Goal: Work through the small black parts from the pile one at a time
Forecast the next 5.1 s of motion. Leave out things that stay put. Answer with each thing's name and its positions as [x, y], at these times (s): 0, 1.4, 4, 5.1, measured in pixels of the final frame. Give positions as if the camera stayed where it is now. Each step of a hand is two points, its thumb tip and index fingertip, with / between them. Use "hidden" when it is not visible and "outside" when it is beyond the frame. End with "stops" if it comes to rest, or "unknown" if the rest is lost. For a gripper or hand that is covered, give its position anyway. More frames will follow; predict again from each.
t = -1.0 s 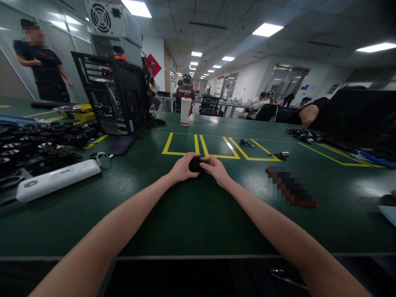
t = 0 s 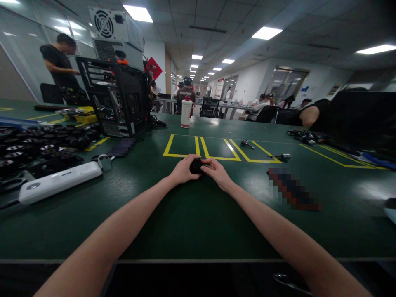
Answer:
small round black part: [196, 167] [198, 175] hidden hidden
small round black part: hidden hidden [115, 172] [194, 166]
left hand: [200, 175]/[202, 158] [204, 185]/[203, 166] [129, 180]/[134, 159] [197, 175]/[199, 158]
right hand: [203, 168]/[203, 162] [210, 192]/[208, 177] [243, 194]/[239, 187] [201, 169]/[199, 160]

